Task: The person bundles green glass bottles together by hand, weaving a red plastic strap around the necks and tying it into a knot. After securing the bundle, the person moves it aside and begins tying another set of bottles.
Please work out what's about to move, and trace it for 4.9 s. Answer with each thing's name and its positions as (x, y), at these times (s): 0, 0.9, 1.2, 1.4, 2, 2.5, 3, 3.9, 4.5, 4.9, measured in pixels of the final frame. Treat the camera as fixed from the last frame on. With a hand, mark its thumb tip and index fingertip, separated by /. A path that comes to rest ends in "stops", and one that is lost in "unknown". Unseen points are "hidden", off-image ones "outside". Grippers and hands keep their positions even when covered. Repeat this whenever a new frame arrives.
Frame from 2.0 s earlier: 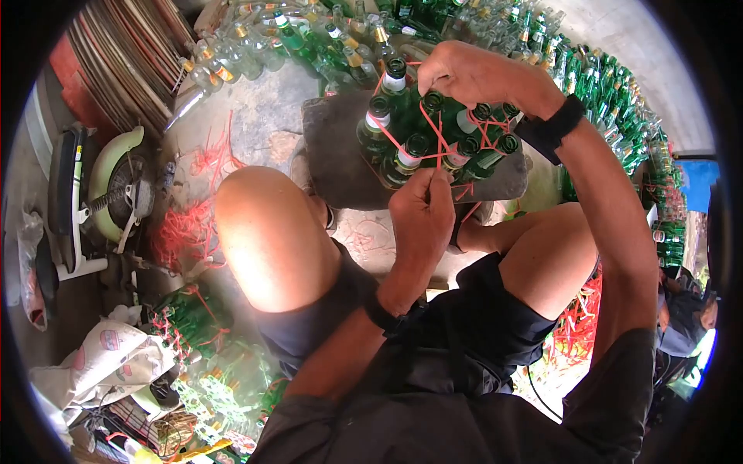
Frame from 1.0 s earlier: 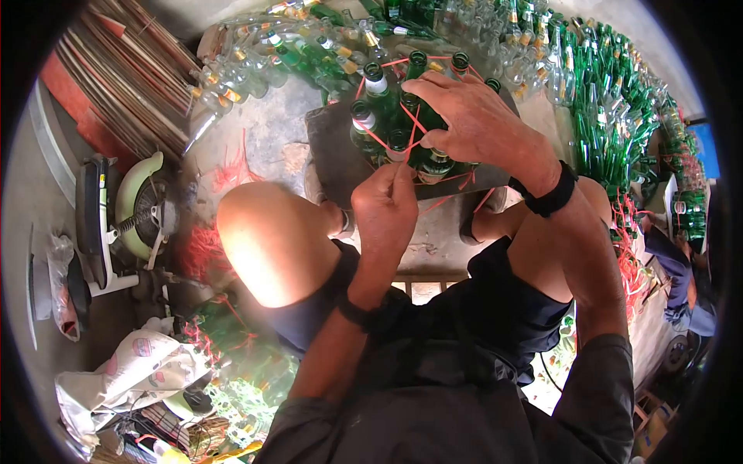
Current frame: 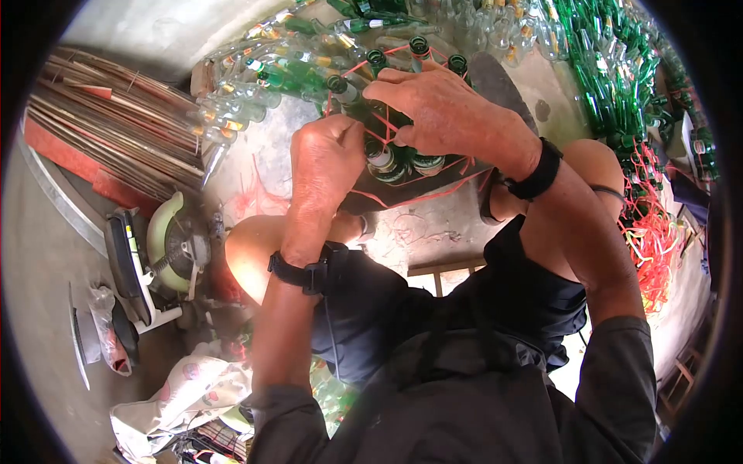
bundle of green glass bottles: (397, 111) (395, 115) (390, 119) (392, 118) (392, 118) (392, 118) (392, 118) (392, 118) (386, 117) (382, 122)
red plastic strap: (385, 128) (383, 136) (378, 144) (373, 146) (364, 145) (363, 145) (373, 125) (373, 124) (369, 128) (368, 129)
left hand: (355, 128)/(352, 137) (351, 159)/(351, 160) (354, 163)/(357, 163) (359, 153)/(358, 155) (359, 145)/(362, 148) (357, 136)/(367, 149) (362, 139)/(370, 141) (359, 142)/(371, 138) (343, 148)/(349, 152) (342, 147)/(345, 152)
right hand: (395, 125)/(388, 105) (399, 131)/(381, 102) (390, 123)/(366, 97) (380, 125)/(361, 123) (387, 132)/(368, 147) (379, 122)/(371, 133) (395, 100)/(406, 93) (386, 79)/(390, 80) (392, 130)/(388, 101) (373, 150)/(376, 107)

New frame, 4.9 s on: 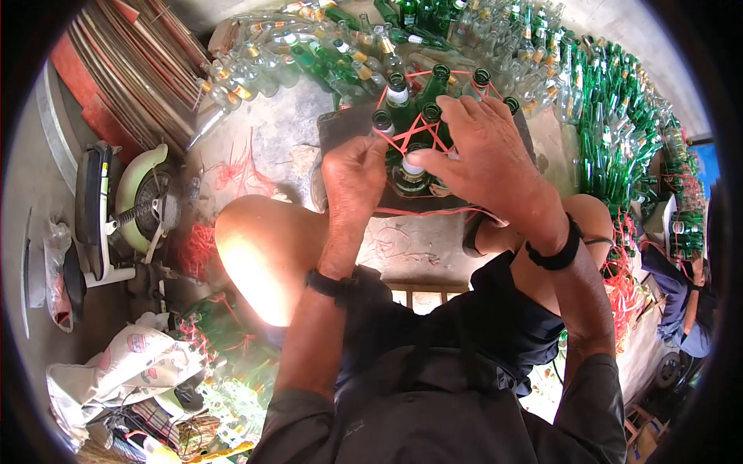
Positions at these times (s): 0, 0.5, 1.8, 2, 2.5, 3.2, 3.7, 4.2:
bundle of green glass bottles: (439, 132) (440, 133) (449, 136) (452, 137) (454, 133) (454, 134) stops
red plastic strap: (411, 135) (400, 138) (435, 155) (439, 153) (440, 148) (434, 152) (434, 153) (426, 153)
left hand: (381, 143)/(380, 149) (378, 138)/(382, 147) (418, 173)/(416, 174) (418, 168)/(413, 170) (412, 132)/(415, 135) (400, 133)/(403, 132) (385, 152)/(386, 150) (388, 152)/(389, 151)
right hand: (425, 155)/(442, 117) (403, 143)/(422, 112) (442, 160)/(439, 122) (444, 161)/(445, 121) (446, 164)/(440, 120) (445, 166)/(438, 119) (441, 164)/(441, 122) (441, 151)/(436, 125)

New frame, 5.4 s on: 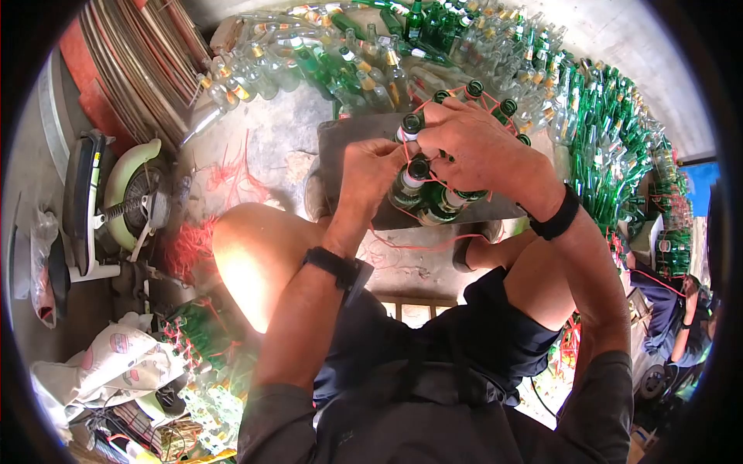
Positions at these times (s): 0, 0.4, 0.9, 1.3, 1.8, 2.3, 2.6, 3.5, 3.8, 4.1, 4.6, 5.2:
red plastic strap: (420, 155) (433, 158) (441, 154) (442, 152) (440, 156) (435, 153) (437, 151) (439, 151) (438, 151) (447, 152) (449, 153) (478, 161)
left hand: (414, 146)/(409, 155) (416, 146)/(414, 158) (414, 148)/(409, 166) (412, 148)/(413, 163) (398, 158)/(398, 162) (381, 147)/(381, 147) (377, 135)/(375, 137) (381, 127)/(384, 129) (385, 135)/(388, 131) (399, 133)/(419, 114) (403, 132)/(419, 113) (454, 187)/(448, 176)
right hand: (440, 163)/(430, 156) (456, 155)/(466, 153) (480, 148)/(500, 144) (478, 128)/(490, 132) (479, 138)/(488, 139) (460, 186)/(471, 180) (454, 188)/(468, 182) (458, 184)/(469, 183) (455, 189)/(469, 185) (454, 191)/(471, 187) (453, 198)/(469, 187) (518, 161)/(508, 151)

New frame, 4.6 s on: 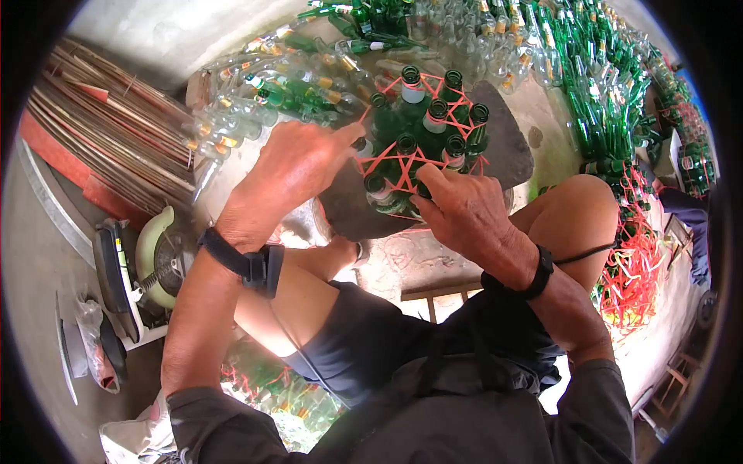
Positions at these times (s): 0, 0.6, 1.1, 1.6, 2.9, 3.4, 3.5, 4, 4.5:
red plastic strap: (401, 155) (430, 153) (444, 156) (438, 155) (420, 161) (410, 176) (409, 178) (396, 180) (396, 174)
left hand: (347, 153)/(357, 127) (414, 190)/(404, 181) (428, 177)/(426, 174) (413, 165)/(427, 167) (399, 179)/(400, 177) (398, 196)/(399, 189) (400, 197)/(402, 191) (403, 183)/(405, 180) (403, 174)/(403, 184)
right hand: (420, 199)/(431, 183) (483, 134)/(467, 128) (473, 148)/(459, 135) (460, 182)/(463, 177) (447, 177)/(453, 172) (453, 179)/(451, 171) (454, 181)/(445, 170) (428, 174)/(417, 179) (430, 179)/(415, 184)

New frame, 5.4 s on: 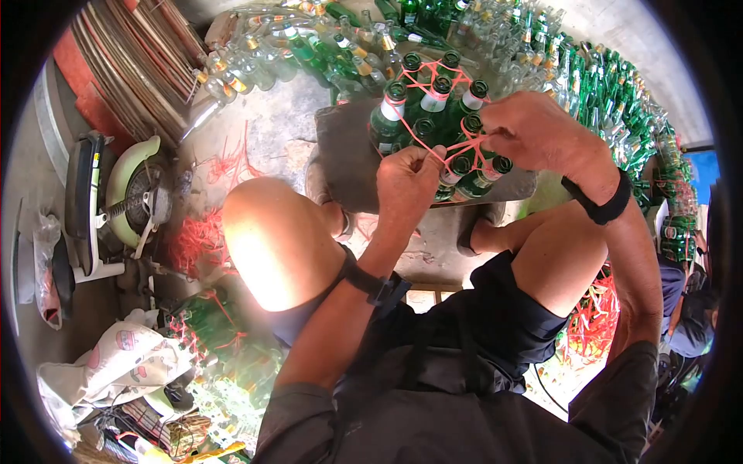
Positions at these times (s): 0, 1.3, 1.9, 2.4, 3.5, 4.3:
red plastic strap: (455, 146) (452, 141) (435, 147) (428, 145) (435, 132) (425, 139)
left hand: (440, 150)/(439, 167) (430, 154)/(435, 160) (419, 153)/(417, 163) (413, 151)/(413, 157) (428, 110)/(429, 110) (409, 119)/(402, 117)
right hand: (499, 139)/(503, 135) (487, 105)/(491, 106) (446, 159)/(462, 133) (447, 149)/(461, 131) (453, 145)/(462, 131) (451, 154)/(467, 134)

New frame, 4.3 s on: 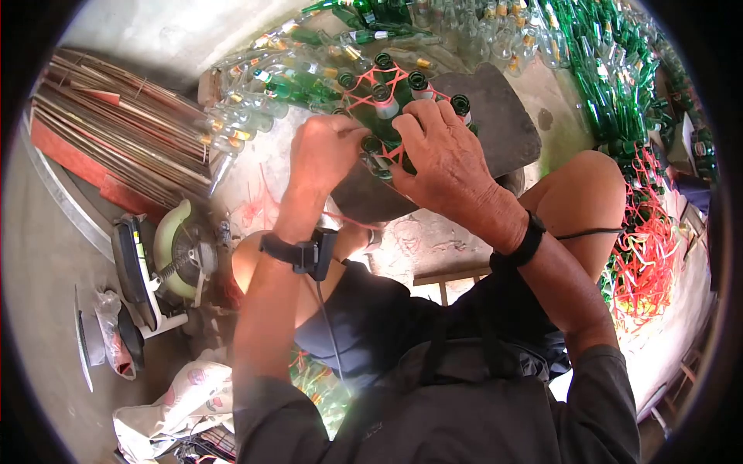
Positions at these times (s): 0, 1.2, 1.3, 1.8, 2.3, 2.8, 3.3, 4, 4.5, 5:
red plastic strap: (388, 146) (408, 136) (408, 138) (405, 142) (399, 159) (392, 159) (389, 156) (395, 145) (390, 137) (385, 132)
left hand: (365, 134)/(360, 134) (387, 159)/(394, 165) (387, 158)/(394, 164) (398, 162)/(404, 158) (396, 172)/(402, 162) (392, 163)/(402, 174) (390, 163)/(402, 186) (390, 162)/(402, 187) (390, 162)/(402, 180) (385, 162)/(401, 174)
right hand: (405, 157)/(408, 133) (482, 119)/(463, 103) (485, 117)/(463, 102) (484, 108)/(460, 92) (428, 120)/(406, 122) (403, 153)/(398, 162) (407, 149)/(412, 149) (416, 122)/(410, 119) (398, 95)/(396, 87) (375, 87)/(379, 87)

